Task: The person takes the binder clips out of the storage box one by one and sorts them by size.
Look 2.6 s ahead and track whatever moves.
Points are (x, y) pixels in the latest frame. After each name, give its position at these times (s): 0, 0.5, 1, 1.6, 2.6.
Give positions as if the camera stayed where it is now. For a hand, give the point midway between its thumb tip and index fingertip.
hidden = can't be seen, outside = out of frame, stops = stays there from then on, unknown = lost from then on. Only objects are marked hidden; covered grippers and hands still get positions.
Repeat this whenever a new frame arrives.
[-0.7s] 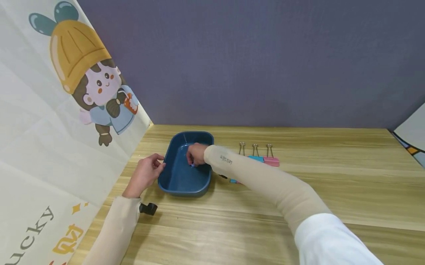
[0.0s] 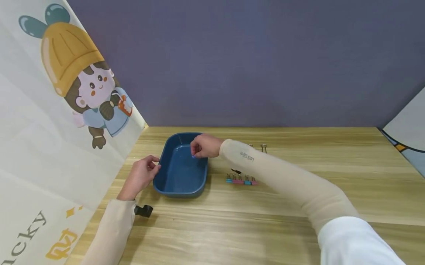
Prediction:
small purple binder clip: (193, 156) (210, 155) (226, 160) (252, 172) (262, 183)
right hand: (195, 157) (211, 154) (229, 161) (256, 174) (265, 187)

